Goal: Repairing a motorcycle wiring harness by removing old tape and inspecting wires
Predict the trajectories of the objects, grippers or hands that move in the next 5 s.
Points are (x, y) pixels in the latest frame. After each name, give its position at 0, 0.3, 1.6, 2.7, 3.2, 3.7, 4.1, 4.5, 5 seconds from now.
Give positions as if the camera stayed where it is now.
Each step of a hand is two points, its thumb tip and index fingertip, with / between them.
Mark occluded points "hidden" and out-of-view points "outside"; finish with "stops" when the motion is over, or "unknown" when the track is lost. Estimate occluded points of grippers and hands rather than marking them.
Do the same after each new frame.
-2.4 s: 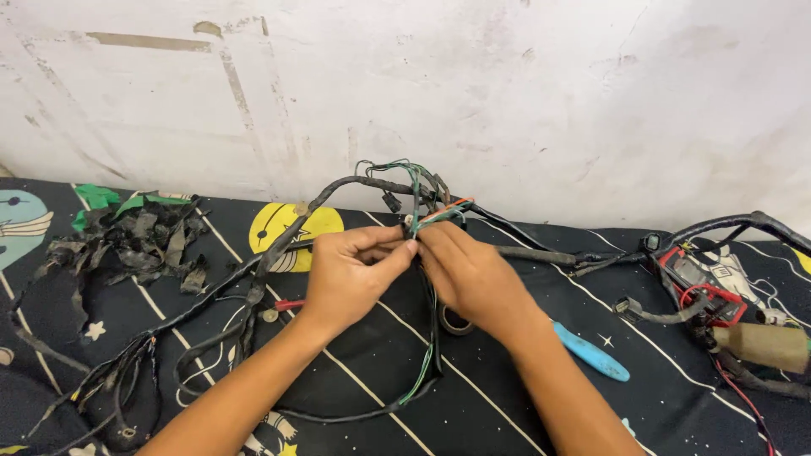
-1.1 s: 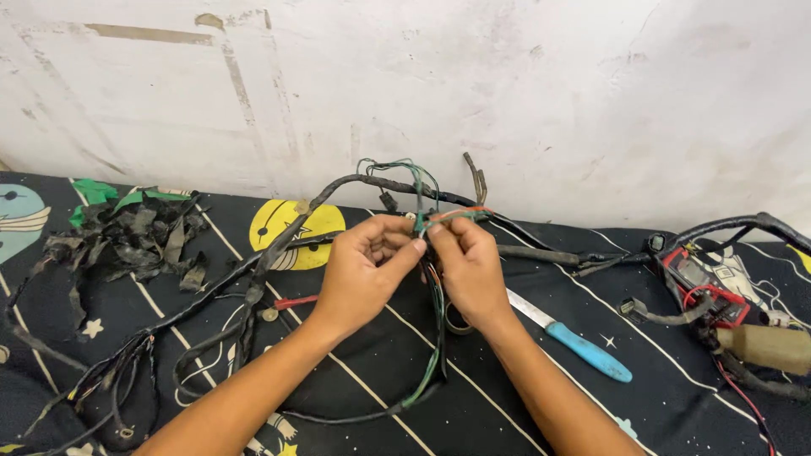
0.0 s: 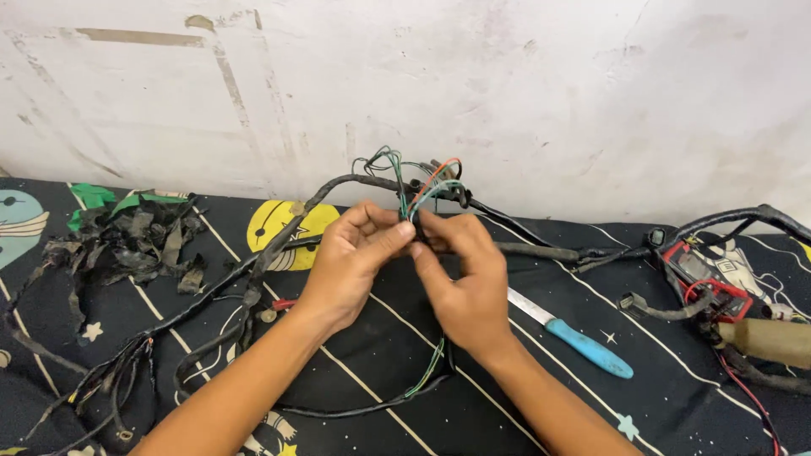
black motorcycle wiring harness: (414, 228) (410, 220) (411, 236) (479, 241) (467, 246) (442, 266) (459, 255) (460, 261) (459, 255)
left hand: (407, 225)/(398, 220) (401, 222)/(401, 218) (414, 192)/(413, 207) (443, 339)/(425, 339) (426, 359)/(397, 366) (406, 395)/(373, 416) (372, 386)/(401, 327) (425, 346)/(427, 350) (441, 313)/(461, 306)
right hand: (414, 246)/(420, 213) (417, 249)/(406, 226) (413, 254)/(403, 245) (483, 161)/(474, 159) (469, 170)/(461, 176) (446, 205)/(443, 204) (464, 184)/(464, 190) (467, 177)/(465, 173) (467, 162)/(444, 145)

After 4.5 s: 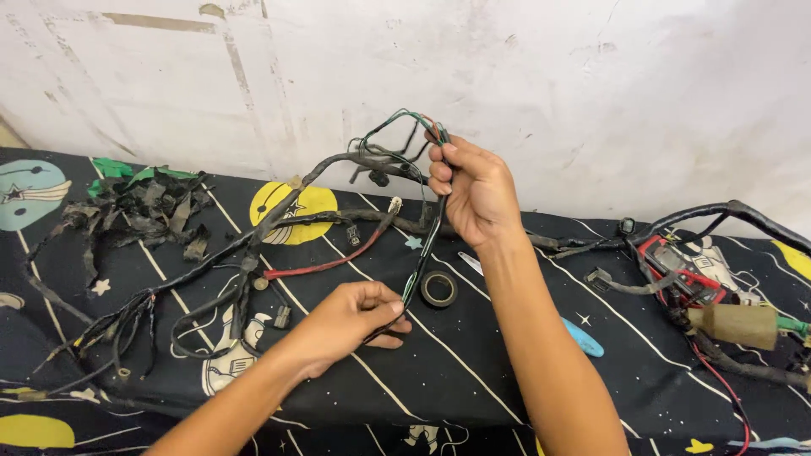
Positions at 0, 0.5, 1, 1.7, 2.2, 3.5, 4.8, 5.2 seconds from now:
left hand: (401, 307)/(403, 312) (415, 274)/(436, 271) (405, 286)/(419, 262) (413, 292)/(427, 271) (412, 280)/(425, 263) (407, 270)/(406, 258) (399, 278)/(401, 265) (397, 273)/(400, 262)
right hand: (442, 150)/(440, 147) (442, 138)/(423, 124) (439, 144)/(433, 135) (448, 179)/(438, 165) (431, 231)/(427, 234) (419, 253)/(409, 228) (416, 256)/(420, 265) (415, 265)/(415, 265)

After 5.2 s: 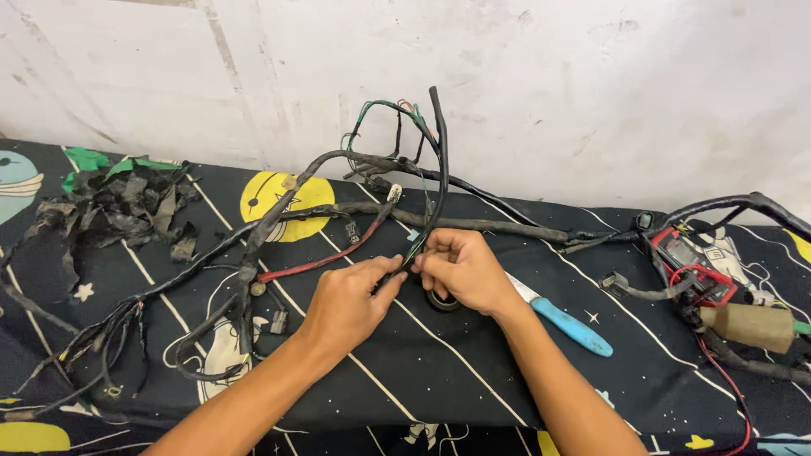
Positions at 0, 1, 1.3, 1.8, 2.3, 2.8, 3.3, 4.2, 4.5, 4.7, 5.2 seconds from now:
black motorcycle wiring harness: (436, 215) (445, 208) (446, 206) (466, 196) (464, 190) (468, 195) (468, 200) (474, 207) (474, 186) (481, 188) (426, 168)
blue-handled knife: (553, 312) (553, 312) (553, 312) (553, 312) (553, 312) (553, 312) (528, 298) (479, 238) (502, 204) (515, 177) (462, 169)
left hand: (401, 275)/(404, 262) (409, 279)/(409, 267) (406, 275)/(408, 263) (398, 289)/(396, 280) (379, 300)/(382, 289) (378, 289)/(386, 274) (382, 291)/(384, 279) (418, 288)/(426, 266) (427, 256)/(443, 219) (418, 179)/(480, 95) (400, 168)/(394, 158)
right hand: (419, 264)/(419, 264) (429, 229)/(427, 237) (432, 230)/(428, 236) (458, 202)/(448, 210) (460, 199)/(449, 205) (471, 202)/(438, 217) (489, 286)/(503, 272) (449, 241)/(453, 234) (470, 209)/(462, 209) (492, 201)/(477, 207) (446, 178)/(452, 155)

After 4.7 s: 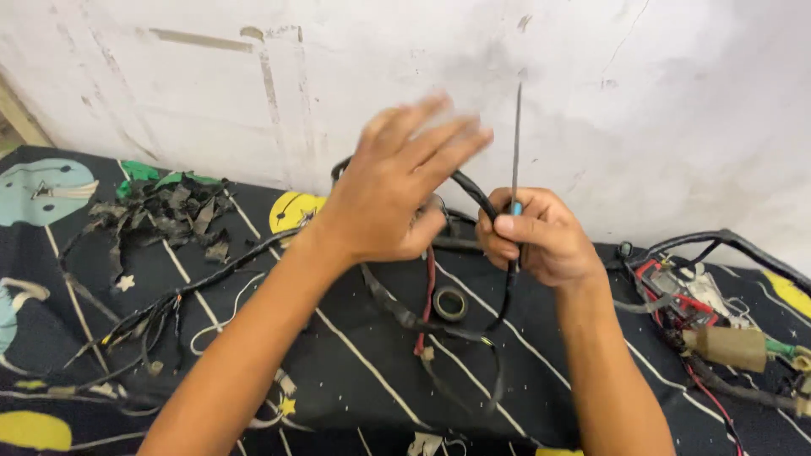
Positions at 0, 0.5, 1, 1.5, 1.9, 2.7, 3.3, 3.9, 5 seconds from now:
black motorcycle wiring harness: (488, 206) (440, 195) (433, 203) (439, 218) (445, 219) (457, 207) (511, 186) (492, 205) (449, 219)
blue-handled knife: (516, 196) (470, 194) (468, 208) (473, 213) (477, 209) (481, 199) (523, 181) (512, 195) (476, 203)
left hand: (437, 195)/(490, 130) (418, 192)/(412, 184) (405, 185)/(396, 188) (425, 191)/(422, 194) (434, 210)/(434, 204) (432, 195)/(436, 178) (467, 302)/(475, 296) (466, 315)/(484, 278) (444, 205)/(446, 186)
right hand: (497, 217)/(484, 223) (456, 205)/(462, 186) (445, 225)/(450, 228) (454, 235)/(455, 237) (456, 232)/(454, 235) (469, 219)/(456, 223) (514, 190)/(503, 193) (499, 214)/(488, 217) (456, 237)/(449, 238)

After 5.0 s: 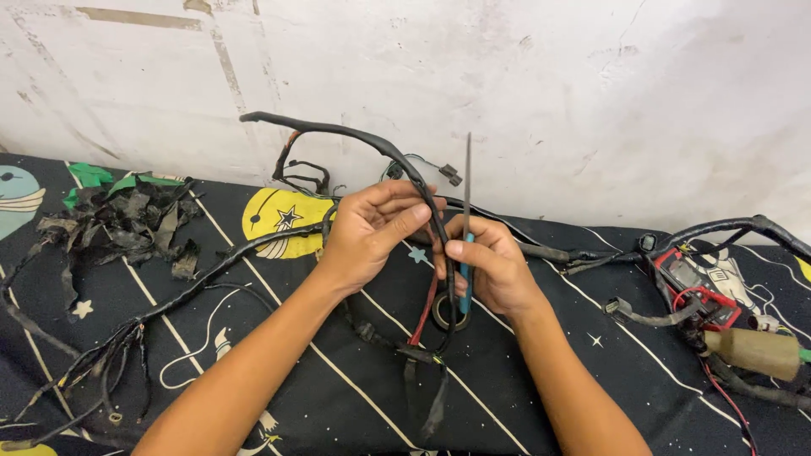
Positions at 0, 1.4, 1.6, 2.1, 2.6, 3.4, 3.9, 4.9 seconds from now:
black motorcycle wiring harness: (438, 225) (414, 228) (417, 230) (417, 230) (429, 232) (435, 231) (531, 203) (500, 264)
blue-handled knife: (466, 231) (505, 252) (493, 287) (489, 301) stops
left hand: (431, 211)/(433, 186) (388, 173)/(394, 144) (393, 177)/(400, 146) (361, 169)/(411, 157) (404, 185)/(421, 165) (397, 177)/(406, 181) (442, 263)/(459, 213) (462, 285)/(448, 273)
right hand: (447, 246)/(439, 246) (496, 245)/(490, 248) (483, 271)/(484, 277) (427, 267)/(414, 270) (429, 271)/(427, 290) (441, 259)/(442, 281) (548, 176)/(519, 190) (498, 217)/(481, 234)

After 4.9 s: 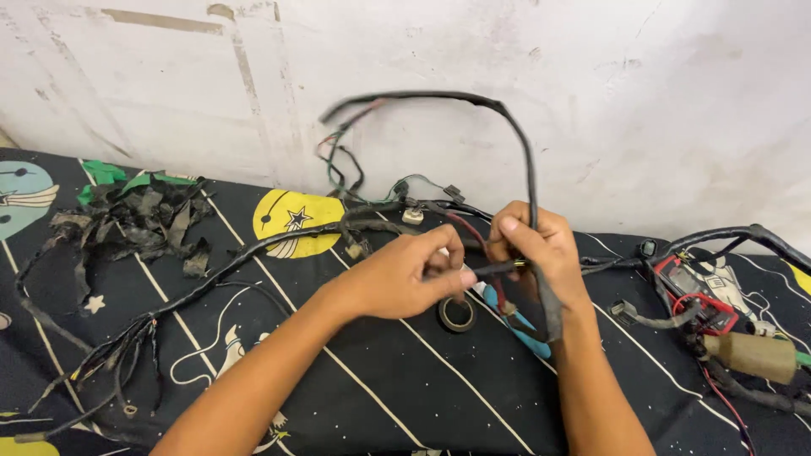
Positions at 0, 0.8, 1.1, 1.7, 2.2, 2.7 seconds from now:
black motorcycle wiring harness: (507, 263) (492, 250) (499, 242) (497, 238) (498, 249) (494, 242)
left hand: (471, 283)/(457, 271) (470, 271)/(459, 246) (446, 273)/(442, 244) (426, 274)/(420, 241) (415, 264)/(421, 263) (422, 247)/(414, 239)
right hand: (505, 218)/(488, 236) (500, 208)/(490, 218) (538, 186)/(521, 203) (551, 179)/(528, 194) (576, 179)/(542, 193) (591, 198)/(563, 223)

